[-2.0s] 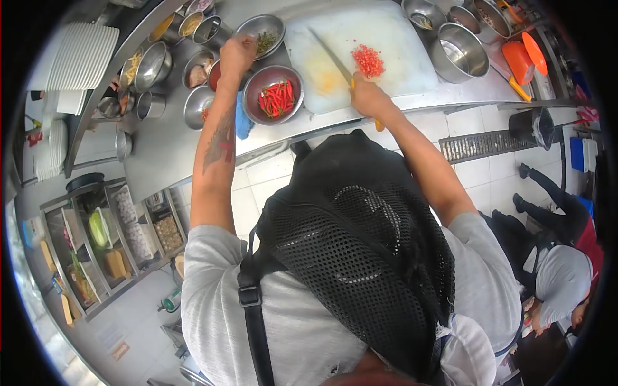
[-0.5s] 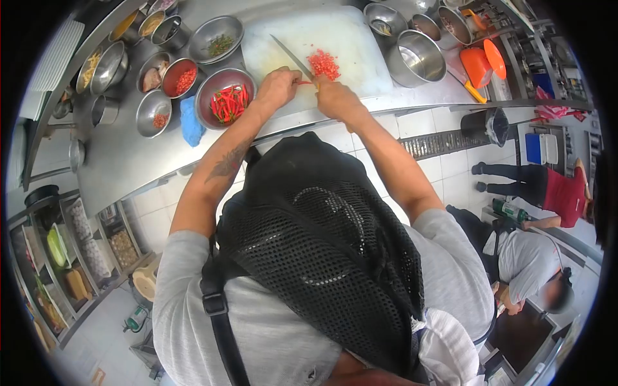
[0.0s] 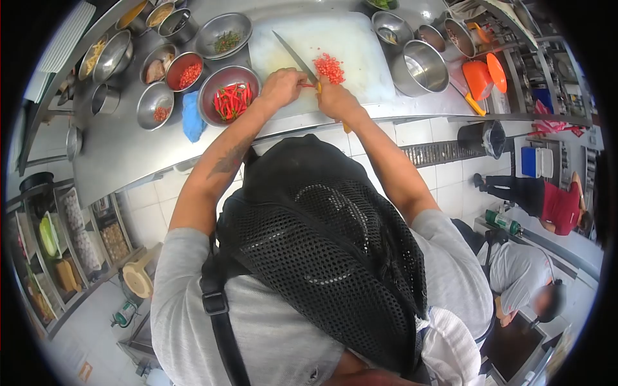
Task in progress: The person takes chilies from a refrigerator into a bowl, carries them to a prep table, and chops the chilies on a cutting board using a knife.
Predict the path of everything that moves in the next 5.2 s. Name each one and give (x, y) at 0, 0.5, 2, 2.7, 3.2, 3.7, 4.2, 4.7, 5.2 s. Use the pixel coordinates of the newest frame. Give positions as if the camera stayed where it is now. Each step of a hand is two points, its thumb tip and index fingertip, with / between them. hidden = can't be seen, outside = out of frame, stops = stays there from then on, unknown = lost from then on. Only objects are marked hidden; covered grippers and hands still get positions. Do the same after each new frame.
knife with yellow handle: (310, 72) (309, 75) (304, 78) (304, 81) (303, 82) (300, 79) (298, 77) (313, 78) (307, 73)
left hand: (298, 82)/(302, 81) (300, 87)/(303, 83) (298, 85)/(301, 82) (295, 83)/(295, 81) (294, 84)/(295, 82) (293, 85)/(292, 83) (292, 86)/(291, 84) (281, 65)/(278, 65) (239, 89)/(237, 87)
right hand: (324, 96)/(324, 83) (317, 94)/(322, 86) (321, 101)/(317, 91) (318, 102)/(315, 93) (314, 102)/(312, 93) (315, 101)/(313, 92) (311, 99)/(309, 91) (319, 92)/(326, 89) (318, 93)/(318, 86)

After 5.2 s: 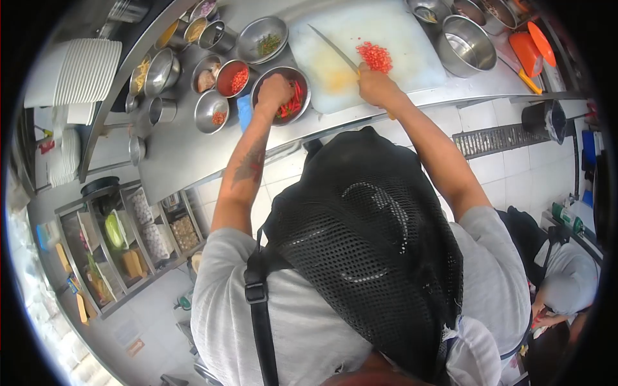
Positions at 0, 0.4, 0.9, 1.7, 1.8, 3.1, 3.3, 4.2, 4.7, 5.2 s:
knife with yellow handle: (351, 65) (351, 72) (372, 62) (357, 66) (356, 64) (353, 69) (351, 66) (348, 67) (368, 57) (357, 63)
left hand: (288, 88)/(286, 86) (291, 84)/(286, 82) (353, 75)/(352, 71) (347, 75)/(353, 71) (347, 74)/(353, 71) (347, 76)/(348, 71) (345, 75)/(348, 72) (343, 75)/(345, 72) (299, 41)/(295, 42) (281, 89)/(285, 86)
right hand: (365, 83)/(364, 76) (367, 93)/(369, 85) (380, 81)/(385, 73) (372, 87)/(372, 78) (373, 86)/(373, 78) (370, 88)/(366, 79) (369, 85)/(366, 76) (363, 89)/(363, 82) (372, 76)/(380, 70) (367, 80)/(371, 73)

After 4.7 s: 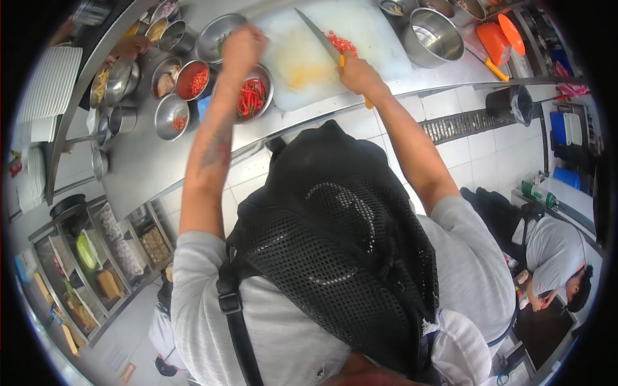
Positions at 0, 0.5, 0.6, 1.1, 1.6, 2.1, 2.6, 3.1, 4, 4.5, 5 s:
knife with yellow handle: (332, 51) (321, 58) (321, 58) (338, 79) (324, 60) (322, 60) (318, 62) (316, 63) (311, 65) (309, 65) (306, 66)
red chili: hidden hidden hidden hidden (322, 67) (318, 71) (318, 71) (316, 71) (313, 72) stops
left hand: (261, 37)/(257, 39) (243, 89)/(246, 85) (239, 90)/(242, 87) (243, 84)/(242, 82) (319, 71)/(319, 68) (313, 74)/(319, 68) (313, 74)/(319, 68) (313, 75)/(315, 70) (307, 76)/(311, 72) stops
right hand: (337, 70)/(345, 64) (331, 75)/(335, 67) (332, 75)/(336, 67) (356, 98)/(358, 87) (336, 82)/(341, 72) (337, 79)/(336, 71) (330, 81)/(335, 74) (327, 81)/(332, 74) (330, 87)/(328, 76) (329, 87)/(327, 80) (319, 85)/(324, 77)

